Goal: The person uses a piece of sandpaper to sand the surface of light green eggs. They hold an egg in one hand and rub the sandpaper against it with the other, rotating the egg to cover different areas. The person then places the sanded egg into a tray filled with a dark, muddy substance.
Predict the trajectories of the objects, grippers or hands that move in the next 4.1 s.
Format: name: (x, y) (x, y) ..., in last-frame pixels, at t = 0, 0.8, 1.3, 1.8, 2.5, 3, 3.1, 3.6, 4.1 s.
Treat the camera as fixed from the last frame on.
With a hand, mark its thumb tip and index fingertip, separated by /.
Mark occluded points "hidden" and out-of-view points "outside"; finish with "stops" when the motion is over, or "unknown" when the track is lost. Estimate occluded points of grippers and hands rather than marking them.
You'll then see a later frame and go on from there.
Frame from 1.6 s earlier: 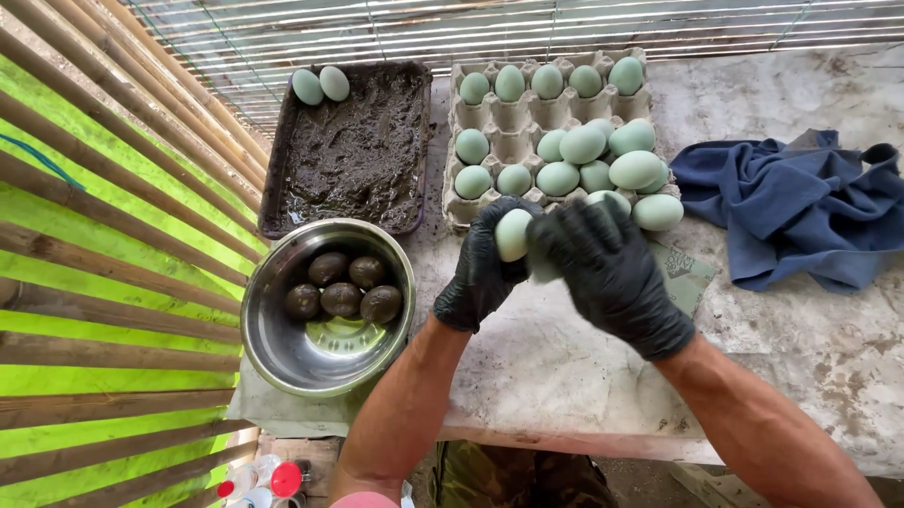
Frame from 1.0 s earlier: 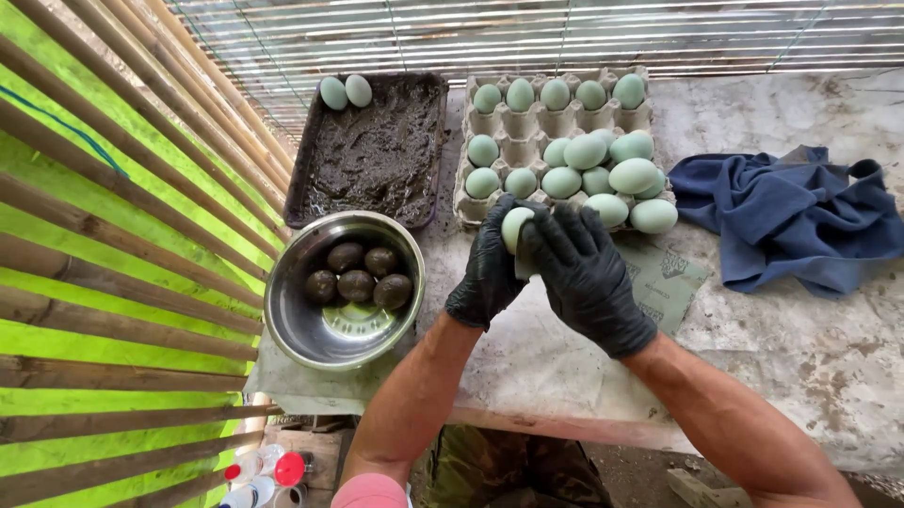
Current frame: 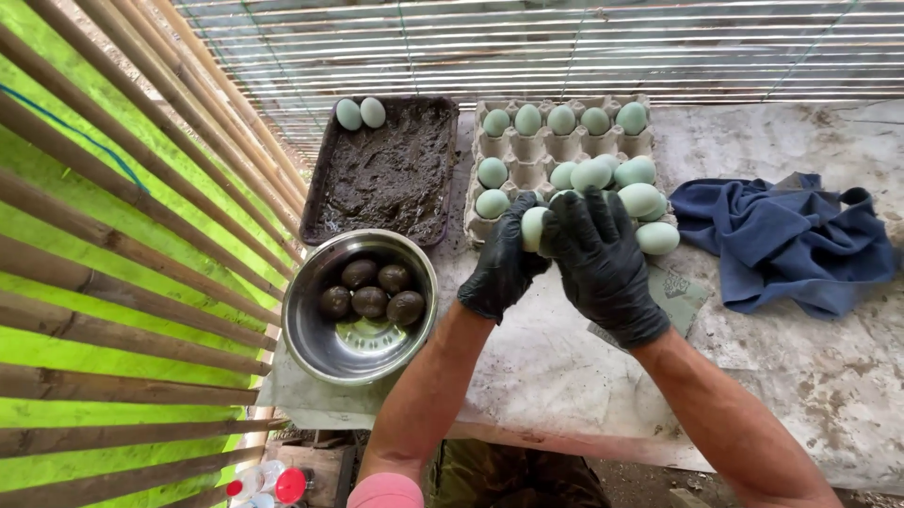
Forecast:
light green egg: (535, 229) (529, 235) (533, 246) (534, 242) (528, 238) (533, 240) (530, 242) (529, 247) (532, 253)
small piece of sandpaper: hidden (534, 280) (538, 270) (543, 279) (546, 276) (558, 264) (549, 267) (555, 274) (541, 266)
left hand: (535, 192)/(547, 210) (523, 200)/(545, 216) (547, 204)/(550, 226) (534, 208)/(547, 221) (509, 197)/(534, 216) (518, 198)/(550, 219) (509, 197)/(545, 219) (517, 208)/(549, 240) (518, 211)/(543, 244)
right hand: (547, 248)/(539, 216) (541, 291)/(527, 268) (548, 275)/(531, 246) (555, 289)/(538, 262) (551, 288)/(538, 257) (559, 272)/(550, 235) (555, 274)/(543, 239) (556, 287)/(540, 246) (544, 287)/(526, 247)

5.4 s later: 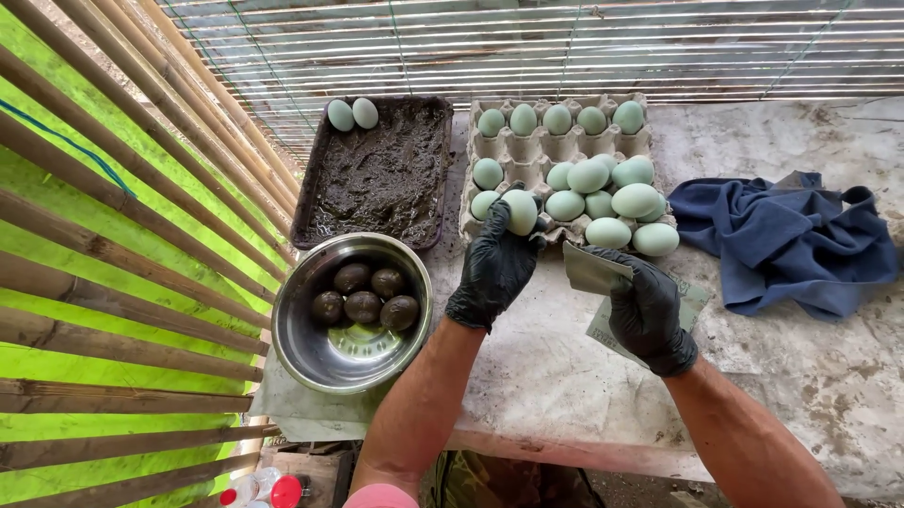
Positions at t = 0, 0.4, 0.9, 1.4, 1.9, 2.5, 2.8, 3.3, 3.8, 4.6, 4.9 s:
light green egg: (518, 212) (509, 204) (383, 148) (374, 114) (389, 120) (393, 119) (389, 108) stops
small piece of sandpaper: (593, 270) (587, 275) (573, 276) (569, 289) (566, 300) (569, 295) (560, 310) (550, 349) (590, 398) (596, 407) (591, 397)
left hand: (504, 198)/(522, 192) (512, 197)/(504, 181) (395, 156)/(372, 129) (369, 122)/(377, 110) (390, 117)/(396, 106) (401, 112)/(405, 104) (397, 111)/(405, 100) (481, 157)/(489, 129) (505, 168)/(519, 152) (503, 160)/(478, 143) (488, 157)/(481, 152)
right hand: (618, 274)/(599, 247) (607, 284)/(587, 255) (596, 289)/(573, 264) (588, 300)/(566, 277) (588, 304)/(563, 287) (590, 301)/(566, 283) (571, 308)/(560, 289) (533, 347)/(538, 318) (569, 395)/(539, 395) (603, 404)/(568, 409) (594, 397)/(561, 400)

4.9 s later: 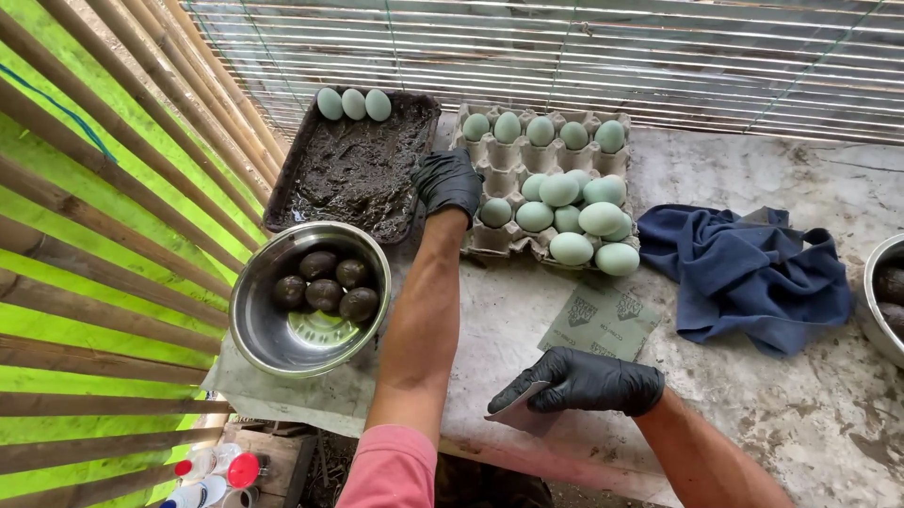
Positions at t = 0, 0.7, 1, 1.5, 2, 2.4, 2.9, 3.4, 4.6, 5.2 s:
light green egg: hidden hidden (482, 231) (496, 255) (499, 247) (507, 257) (506, 261) (495, 253) hidden (497, 262)
small piece of sandpaper: (524, 409) (520, 363) (556, 302) (570, 271) (569, 269) (538, 265) (533, 253) (502, 283) (498, 269) (538, 258)
left hand: (467, 162)/(462, 157) (490, 165)/(475, 147) (470, 214)/(480, 208) (529, 267)/(516, 221) (491, 229)/(511, 223) (493, 236)/(517, 234) (495, 235)/(523, 238) (486, 224)/(507, 226) (495, 231)/(508, 236) (494, 233)/(514, 239)
right hand: (526, 410)/(496, 409) (516, 356)/(495, 341) (563, 288)/(538, 266) (583, 256)/(586, 229) (579, 273)/(595, 234) (532, 289)/(533, 246) (533, 285)/(531, 243) (494, 308)/(500, 261) (501, 286)/(496, 248) (537, 278)/(539, 233)

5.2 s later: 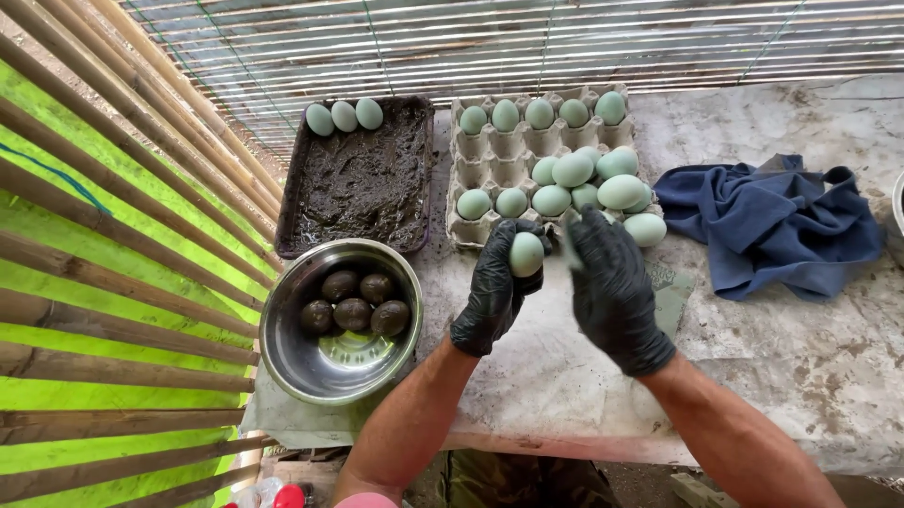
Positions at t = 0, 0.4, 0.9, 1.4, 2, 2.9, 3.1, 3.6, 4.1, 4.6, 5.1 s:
small piece of sandpaper: (571, 243) (549, 252) (522, 265) (524, 250) (520, 249) (540, 236) (507, 281) (534, 236) (509, 285) (522, 245) (512, 276)
left hand: (517, 225)/(537, 228) (518, 224)/(532, 219) (515, 219)/(524, 214) (509, 220)/(522, 215) (508, 220)/(521, 216) (514, 227)/(529, 226) (521, 223)/(532, 224) (525, 226)/(538, 227) (526, 223)/(538, 225) (524, 221)/(536, 222) (516, 224)/(533, 219)
right hand: (572, 264)/(568, 218) (536, 293)/(530, 254) (527, 291)/(514, 250) (527, 280)/(519, 234) (526, 282)/(517, 238) (543, 271)/(534, 233) (525, 303)/(508, 273) (541, 270)/(532, 234) (518, 306)/(506, 274) (530, 277)/(525, 239) (522, 301)/(509, 269)

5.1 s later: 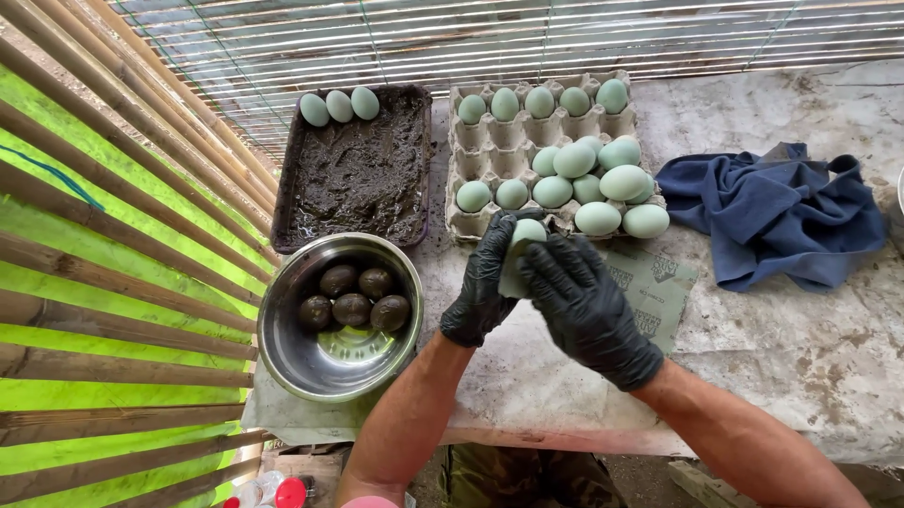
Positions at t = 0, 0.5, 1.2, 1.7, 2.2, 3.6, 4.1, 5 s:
small piece of sandpaper: (516, 271) (520, 245) (521, 241) (508, 280) (527, 242) (515, 255) (507, 263) (532, 240)
left hand: (520, 218)/(536, 212) (514, 219)/(534, 214) (517, 219)/(538, 213) (500, 205)/(520, 199) (521, 210)/(533, 201) (509, 210)/(520, 208) (501, 205)/(521, 205) (519, 209)/(533, 207)
right hand: (526, 296)/(513, 264) (530, 275)/(520, 236) (528, 280)/(522, 237) (518, 296)/(508, 265) (526, 274)/(523, 230) (532, 280)/(513, 245) (515, 285)/(498, 259) (539, 267)/(524, 234)

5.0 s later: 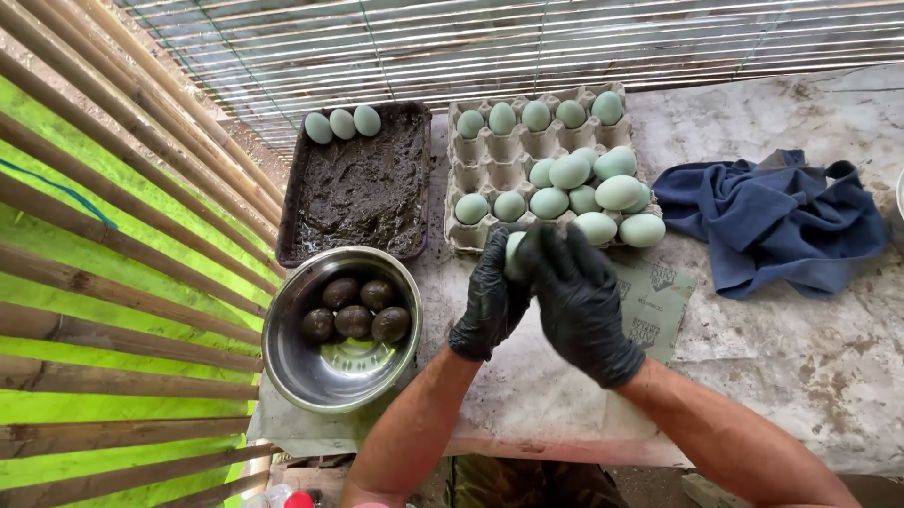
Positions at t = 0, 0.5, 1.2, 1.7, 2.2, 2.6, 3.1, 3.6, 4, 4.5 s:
light green egg: (516, 253) (507, 258) (502, 274) (498, 272) (504, 274) (509, 276) (507, 255) (510, 244) hidden hidden
small piece of sandpaper: (528, 251) (505, 288) (516, 270) (509, 291) (509, 275) (517, 257) (513, 267) (513, 259) (522, 246) (517, 253)
left hand: (515, 221)/(529, 219) (493, 227)/(511, 235) (459, 231)/(525, 250) (470, 231)/(532, 244) (481, 227)/(528, 235) (472, 240)/(523, 235) (473, 234)/(517, 227) (490, 239)/(523, 230) (507, 239)/(530, 228) (518, 230)/(531, 217)
right hand: (536, 278)/(520, 245) (519, 304)/(499, 280) (531, 295)/(505, 270) (536, 319)/(508, 296) (534, 295)/(504, 274) (538, 288)/(510, 259) (530, 284)/(502, 264) (529, 288)/(501, 262) (539, 280)/(512, 249) (521, 281)/(502, 255)

